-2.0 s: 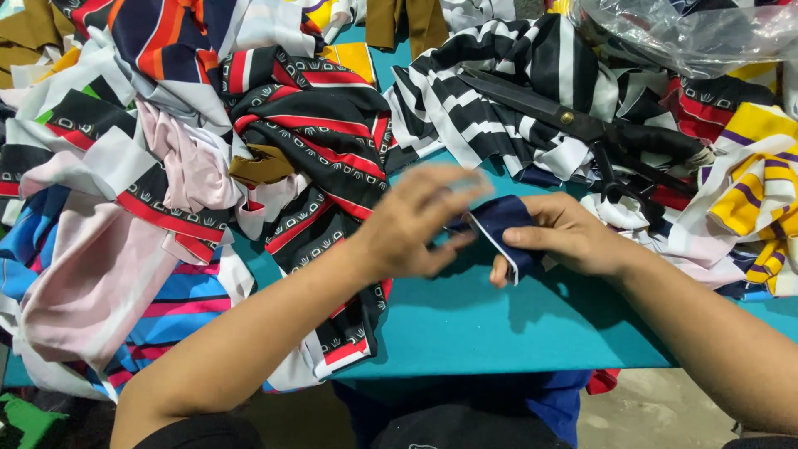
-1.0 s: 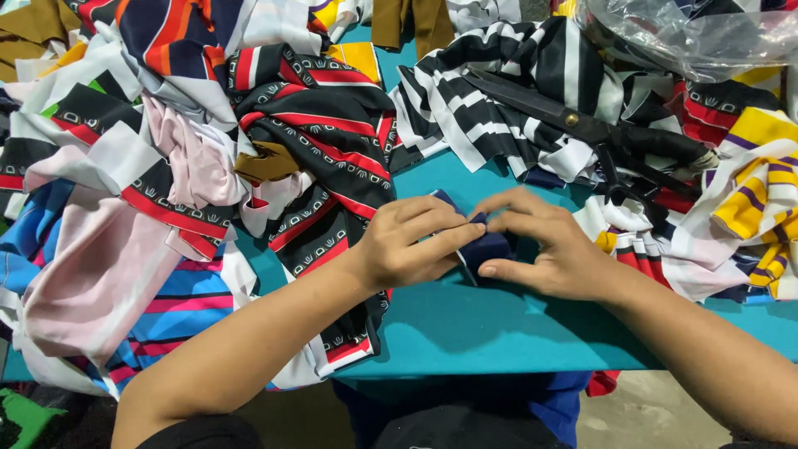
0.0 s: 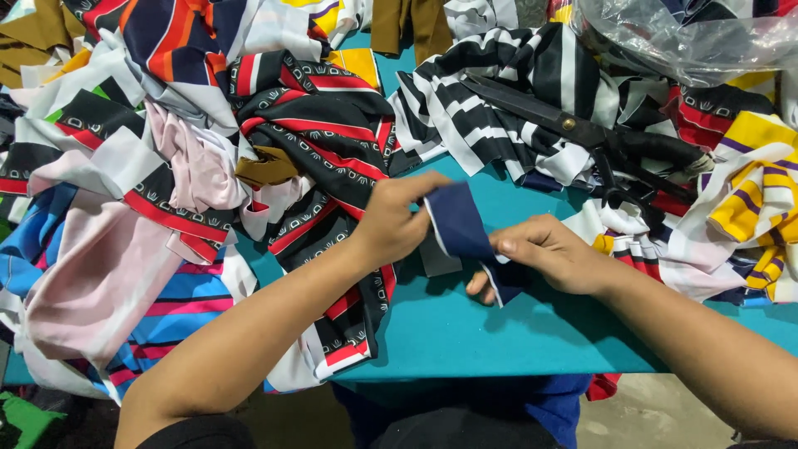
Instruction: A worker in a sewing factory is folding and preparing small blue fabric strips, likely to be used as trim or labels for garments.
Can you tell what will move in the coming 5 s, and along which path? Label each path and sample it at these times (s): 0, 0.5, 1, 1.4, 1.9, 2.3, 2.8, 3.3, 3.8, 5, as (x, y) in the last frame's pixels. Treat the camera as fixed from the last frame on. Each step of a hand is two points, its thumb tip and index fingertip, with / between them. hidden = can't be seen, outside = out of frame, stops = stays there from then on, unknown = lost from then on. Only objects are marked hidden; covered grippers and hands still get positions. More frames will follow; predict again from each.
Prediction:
navy fabric strip with white edge: (466, 232) (469, 263) (464, 187) (465, 180) (465, 187) (438, 187) (450, 209) (459, 262) (443, 209) (472, 224)
left hand: (448, 191)/(462, 188) (462, 262)/(484, 241) (376, 161)/(407, 116) (368, 165)/(410, 141) (368, 159)/(405, 130) (356, 149)/(390, 116) (410, 194)/(448, 168) (436, 274)/(490, 204) (374, 162)/(425, 135) (465, 215)/(470, 204)
right hand: (495, 243)/(456, 258) (470, 269)/(467, 261) (498, 226)/(525, 251) (503, 205)/(508, 204) (517, 208)/(515, 187) (506, 207)/(499, 214) (464, 236)/(493, 152) (479, 281)/(481, 269) (485, 271)/(477, 264) (486, 223)/(477, 218)

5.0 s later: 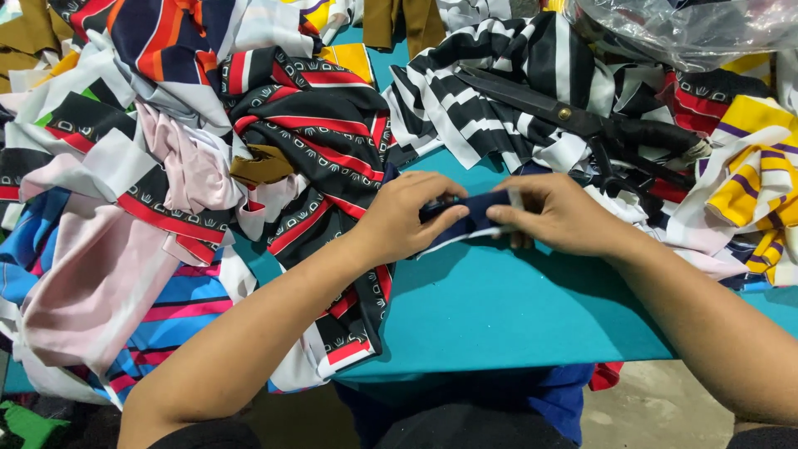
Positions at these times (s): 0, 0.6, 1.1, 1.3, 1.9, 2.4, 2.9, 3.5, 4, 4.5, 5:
navy fabric strip with white edge: (471, 216) (453, 221) (460, 221) (458, 222) (456, 222) (449, 226) (447, 226) (488, 180) (524, 179) (517, 166) (510, 177)
left hand: (464, 207)/(468, 196) (445, 215)/(469, 200) (452, 211)/(466, 206) (446, 204)/(465, 211) (465, 207)/(473, 212) (471, 206)/(471, 202) (469, 204)/(457, 201) (463, 190)/(461, 184) (465, 217)/(463, 213) (437, 207)/(438, 221) (433, 223)/(421, 225)
right hand: (485, 214)/(476, 210) (534, 162)/(583, 198) (484, 213)/(479, 190) (494, 217)/(489, 208) (501, 198)/(491, 193) (491, 190)/(481, 196) (477, 208)/(469, 199) (543, 145)/(533, 150) (622, 113)/(611, 125) (621, 101)/(615, 108) (595, 109)/(596, 106)

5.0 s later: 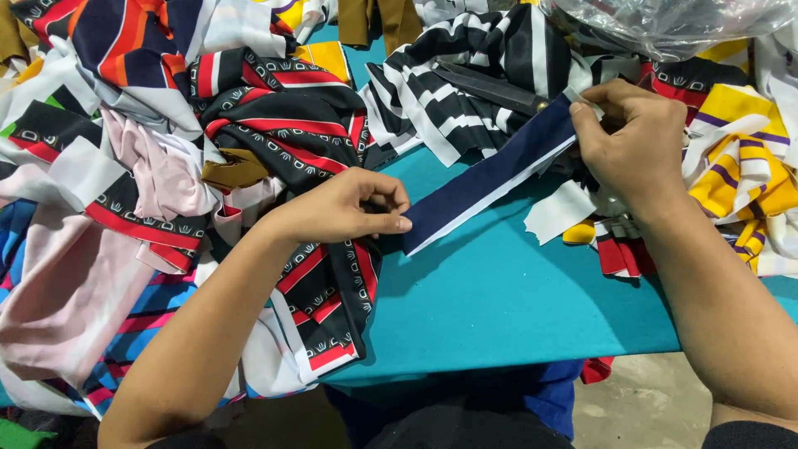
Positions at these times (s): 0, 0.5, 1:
left hand: (410, 225)/(399, 228) (414, 232)/(414, 217) (445, 266)/(439, 237)

